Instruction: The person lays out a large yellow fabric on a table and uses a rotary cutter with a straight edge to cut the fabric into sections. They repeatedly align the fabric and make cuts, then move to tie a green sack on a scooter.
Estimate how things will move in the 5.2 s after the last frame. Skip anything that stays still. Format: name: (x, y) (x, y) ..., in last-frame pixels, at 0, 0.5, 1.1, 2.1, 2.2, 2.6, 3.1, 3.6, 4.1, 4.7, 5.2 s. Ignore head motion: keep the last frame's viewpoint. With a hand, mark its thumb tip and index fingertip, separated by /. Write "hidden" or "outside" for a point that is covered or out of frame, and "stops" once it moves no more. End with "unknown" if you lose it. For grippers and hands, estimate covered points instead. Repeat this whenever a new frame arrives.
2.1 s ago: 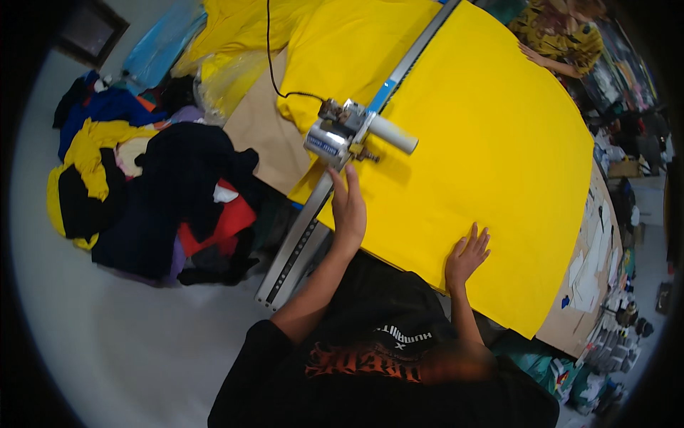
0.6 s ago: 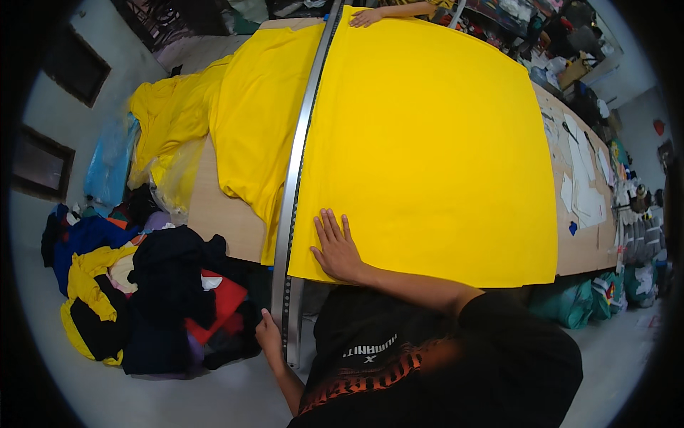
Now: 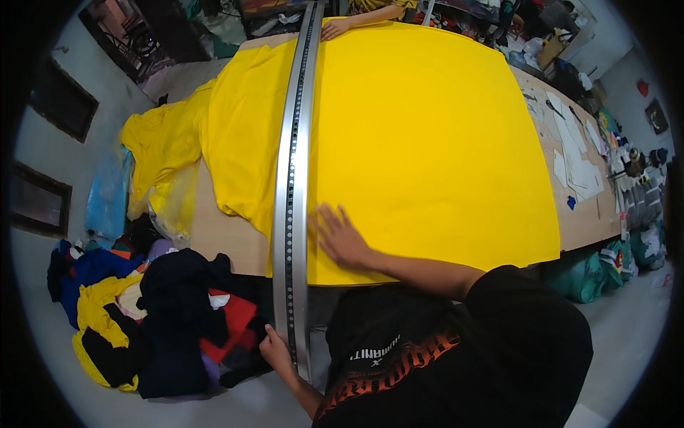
long metal straight-edge rail: (293, 171) (294, 182) (313, 314) stops
large yellow fabric: (240, 128) (240, 128) (243, 129) (493, 154) (486, 147) (456, 137) (507, 156) (503, 175) (517, 197) (509, 194) (502, 193)
left hand: (267, 324)/(279, 341) (268, 320)/(277, 335) (265, 246)/(259, 252) (530, 234)/(521, 237) (525, 237)/(514, 241) (338, 182)/(334, 172) (491, 195)/(475, 191) (409, 218)/(397, 218) (363, 246)/(347, 240) (338, 241)/(330, 241) (336, 271)/(331, 277)
right hand: (319, 242)/(313, 218) (339, 191)/(335, 169) (398, 230)/(400, 208) (534, 217)/(527, 228) (529, 213)/(522, 219) (562, 222)/(552, 212) (550, 238)/(561, 228) (544, 251)/(545, 248) (583, 238)/(582, 237) (579, 238)/(578, 240) (556, 249)/(556, 251)

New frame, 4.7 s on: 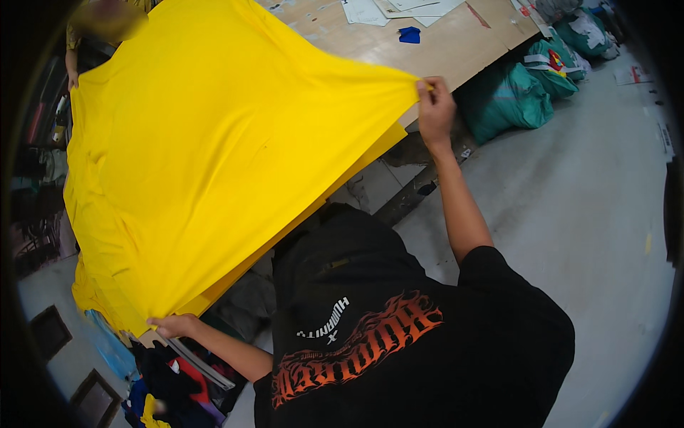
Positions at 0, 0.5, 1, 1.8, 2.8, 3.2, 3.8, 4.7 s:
large yellow fabric: (224, 150) (220, 156) (215, 157) (217, 160) (215, 141) (200, 152) (200, 162) (176, 234)
left hand: (149, 319)/(157, 312) (184, 318)/(196, 315) (186, 319)/(195, 317) (186, 320)/(193, 320) (199, 235)/(181, 238) (200, 238)/(183, 239) (202, 236)/(184, 236) (150, 317)/(162, 312)
right hand: (418, 86)/(421, 89) (409, 113)/(413, 114) (411, 118)/(411, 121) (418, 115)/(419, 117) (293, 75)/(288, 59) (258, 79)/(250, 65) (310, 116)/(296, 100) (234, 288)/(214, 265)

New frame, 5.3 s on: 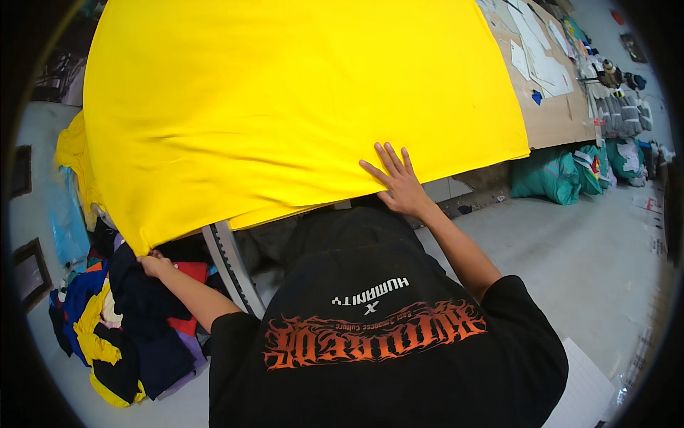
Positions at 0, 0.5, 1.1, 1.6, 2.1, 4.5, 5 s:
large yellow fabric: (294, 112) (294, 108) (305, 112) (307, 111) (313, 104) (117, 146) (117, 146)
left hand: (137, 257)/(146, 247) (176, 216)/(175, 212) (173, 229)/(180, 222) stops
right hand: (383, 190)/(364, 163) (392, 186)/(375, 160) (419, 182)/(406, 152) stops

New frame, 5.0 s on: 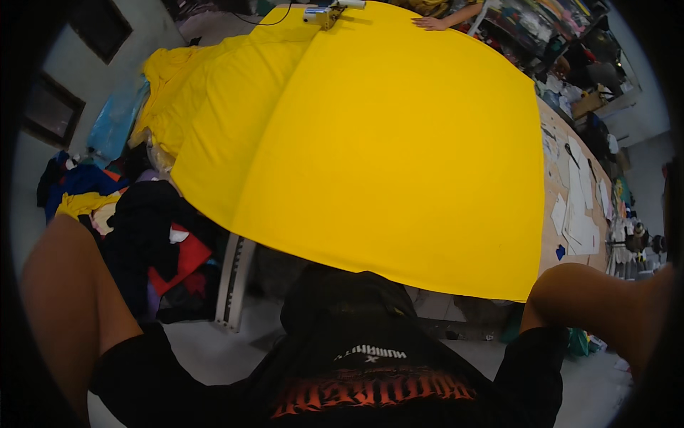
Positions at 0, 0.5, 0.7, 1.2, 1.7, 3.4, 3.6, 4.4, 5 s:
electric rotary fabric cutter: (326, 13) (326, 13) (326, 13) (242, 195) outside stops
long metal straight-edge rail: (234, 280) (234, 280) (234, 280) (234, 280) (234, 280) (271, 141) (270, 143) (240, 266) (240, 266)
large yellow fabric: (358, 150) (358, 150) (358, 150) (358, 150) (358, 150) (358, 150) (358, 150) (227, 98) (372, 105)

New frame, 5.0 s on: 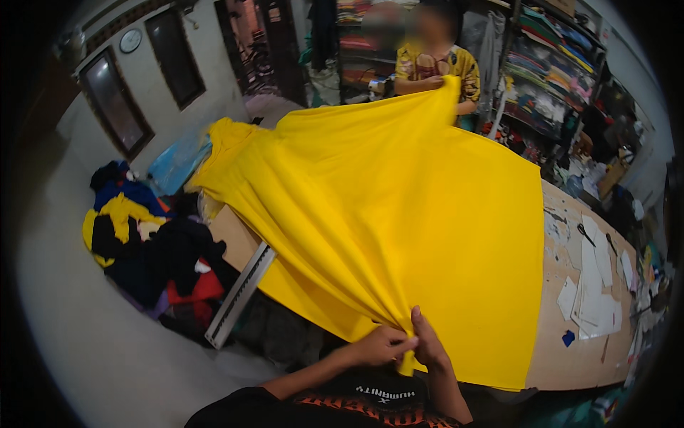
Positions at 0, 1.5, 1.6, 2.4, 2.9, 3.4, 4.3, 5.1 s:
large yellow fabric: (347, 193) (475, 250) (480, 256) (516, 277) (479, 265) (497, 282) (500, 291) (483, 268)
left hand: (414, 343)/(407, 353) (369, 297)/(371, 297) (354, 290)/(361, 290) (285, 267)/(288, 262) (301, 274)/(311, 271) (273, 277)/(274, 273) (265, 290)/(267, 292) (269, 296)/(269, 299)
right hand: (412, 311)/(394, 316) (503, 384)/(509, 382) (506, 384)/(513, 382) (556, 383)/(556, 382) (520, 379)/(520, 381) (539, 385)/(537, 387) (551, 380)/(556, 375) (530, 383)/(537, 377)

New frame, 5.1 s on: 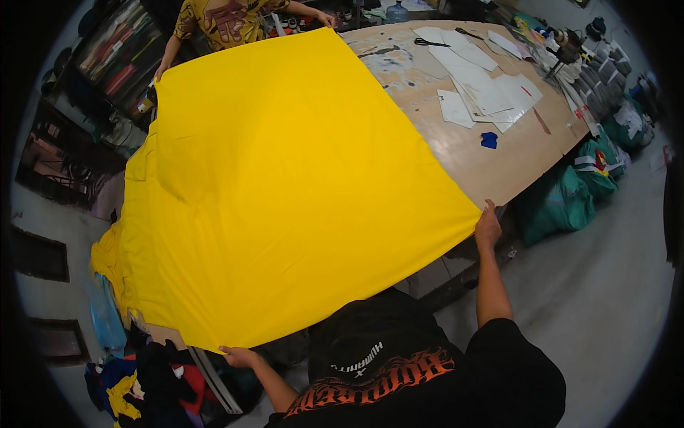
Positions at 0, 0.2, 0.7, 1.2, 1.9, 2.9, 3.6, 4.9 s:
large yellow fabric: (294, 187) (295, 185) (308, 192) (303, 194) (296, 197) (243, 222) (214, 223) (211, 250)
left hand: (217, 347)/(224, 346) (214, 342)/(223, 343) (214, 337)/(225, 340) (215, 340)/(224, 340) (226, 318)/(214, 317) (271, 276)/(252, 271) (189, 325)/(197, 331) (184, 317)/(192, 314)
right hand: (486, 210)/(488, 201) (488, 212)/(492, 200) (484, 214)/(487, 202) (482, 212)/(484, 201) (458, 207)/(462, 196) (446, 201)/(452, 188) (314, 316)/(305, 293) (299, 324)/(281, 309)

